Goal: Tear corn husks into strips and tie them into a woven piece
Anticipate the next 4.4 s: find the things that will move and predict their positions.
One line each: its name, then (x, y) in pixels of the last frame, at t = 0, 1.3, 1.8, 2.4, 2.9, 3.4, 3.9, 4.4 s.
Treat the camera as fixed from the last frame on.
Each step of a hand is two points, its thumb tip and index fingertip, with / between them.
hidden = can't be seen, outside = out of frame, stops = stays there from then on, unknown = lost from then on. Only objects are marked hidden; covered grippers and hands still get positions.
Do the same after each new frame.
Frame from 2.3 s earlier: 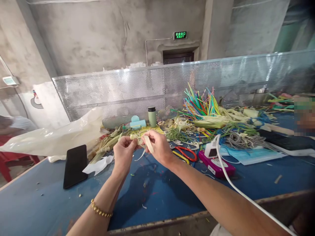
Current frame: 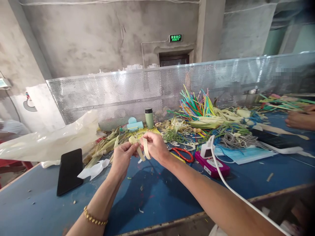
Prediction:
left hand: (140, 143)/(140, 151) (144, 148)/(141, 156) (144, 148)/(143, 156) (143, 148)/(140, 157) (141, 147)/(139, 156) (139, 147)/(135, 156) (140, 148)/(137, 156) (140, 146)/(140, 153)
right hand: (140, 140)/(141, 143) (140, 143)/(142, 146) (141, 145)/(141, 148) (141, 145)/(141, 147) (143, 144)/(141, 146) (143, 149)/(142, 152) (146, 151)/(144, 150) (145, 142)/(143, 141)

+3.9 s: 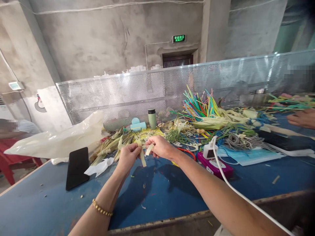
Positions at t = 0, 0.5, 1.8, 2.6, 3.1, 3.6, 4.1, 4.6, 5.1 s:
left hand: (143, 147)/(140, 155) (143, 146)/(143, 152) (140, 143)/(139, 149) (139, 145)/(137, 150) (141, 148)/(139, 153) (138, 144)/(136, 149) (145, 148)/(147, 148) (141, 147)/(143, 149) (143, 149)/(146, 151)
right hand: (148, 150)/(147, 149) (148, 142)/(146, 140) (145, 143)/(150, 149) (143, 147)/(140, 144) (146, 139)/(147, 147) (150, 128)/(146, 130) (142, 143)/(145, 146) (152, 131)/(150, 130) (159, 126)/(160, 122)

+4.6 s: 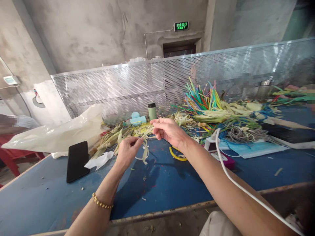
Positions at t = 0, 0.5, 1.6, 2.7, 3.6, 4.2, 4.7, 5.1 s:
pale woven corn husk piece: (145, 142) (141, 145) hidden (133, 145) stops
scissors with red and yellow handles: (179, 151) (179, 151) (177, 144) (149, 150) stops
right hand: (152, 125)/(150, 124) (160, 119)/(160, 116) (177, 147)/(175, 145) (146, 154)/(150, 143) (148, 151)/(150, 140) (147, 152)/(150, 141) stops

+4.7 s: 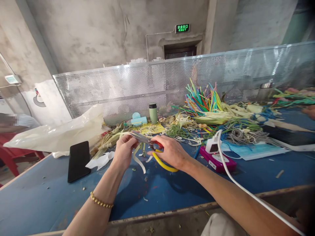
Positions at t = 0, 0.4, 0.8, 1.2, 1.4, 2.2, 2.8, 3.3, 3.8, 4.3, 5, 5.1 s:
pale woven corn husk piece: (137, 146) (136, 146) (140, 145) (144, 149) (148, 148) (147, 156) (144, 165) (134, 164) (148, 145) (155, 143) (154, 147) (154, 147)
scissors with red and yellow handles: (155, 148) (154, 148) (173, 142) (187, 147) stops
thin corn husk sliver: hidden hidden hidden hidden hidden (153, 139) (164, 132) (184, 121) hidden hidden hidden hidden
left hand: (140, 138)/(140, 135) (140, 139)/(138, 140) (139, 141)/(137, 144) (143, 146)/(141, 149) (149, 145)/(146, 148) (150, 151)/(147, 153) (150, 157)/(148, 159) (144, 156)/(142, 159) (149, 142)/(147, 146) (153, 142)/(151, 151) (154, 148)/(152, 152) (155, 149)/(153, 153)
right hand: (148, 153)/(151, 143) (149, 153)/(153, 143) (166, 140)/(172, 137) (162, 144)/(163, 142) (148, 146)/(149, 149) (157, 140)/(158, 144) (170, 128)/(170, 132) (190, 121)/(187, 122) (145, 145)/(149, 150) (152, 135)/(157, 141) (151, 140)/(159, 146) (151, 141)/(160, 146)

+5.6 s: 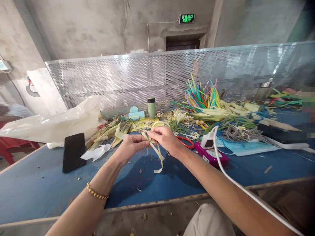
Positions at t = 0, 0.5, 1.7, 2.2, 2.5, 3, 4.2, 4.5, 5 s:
pale woven corn husk piece: (151, 140) (145, 140) (148, 141) (148, 142) (147, 142) (148, 142) (145, 141) stops
left hand: (152, 144)/(150, 147) (145, 140)/(145, 142) (148, 144)/(146, 146) (146, 144)/(148, 143) (146, 142)/(148, 141) (148, 138)/(149, 142) (147, 138)/(141, 147) (145, 140)/(145, 144) (147, 137)/(144, 146)
right hand: (147, 134)/(155, 142) (160, 118)/(156, 128) (147, 140)/(146, 143) (148, 141)/(146, 144) (149, 141)/(145, 143) (152, 139)/(145, 141) (149, 142)/(148, 147) stops

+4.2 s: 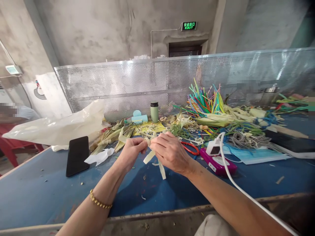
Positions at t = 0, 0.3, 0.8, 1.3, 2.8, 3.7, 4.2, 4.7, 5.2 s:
pale woven corn husk piece: (150, 146) (149, 142) (150, 143) (149, 139) (149, 140) (149, 141) (148, 141) (150, 139) (151, 138)
left hand: (151, 141)/(146, 151) (150, 144)/(149, 148) (151, 141)/(149, 150) (147, 137)/(143, 148) (149, 139)/(145, 149) (147, 139)/(145, 149) (147, 138)/(146, 146) (150, 140)/(149, 146) (151, 141)/(150, 149)
right hand: (154, 146)/(153, 151) (155, 145)/(153, 151) (154, 145)/(152, 149) (157, 139)/(155, 139) (154, 142)/(154, 146) (155, 141)/(155, 145) (153, 141)/(153, 146) (154, 139)/(153, 145) (152, 139)/(156, 148)

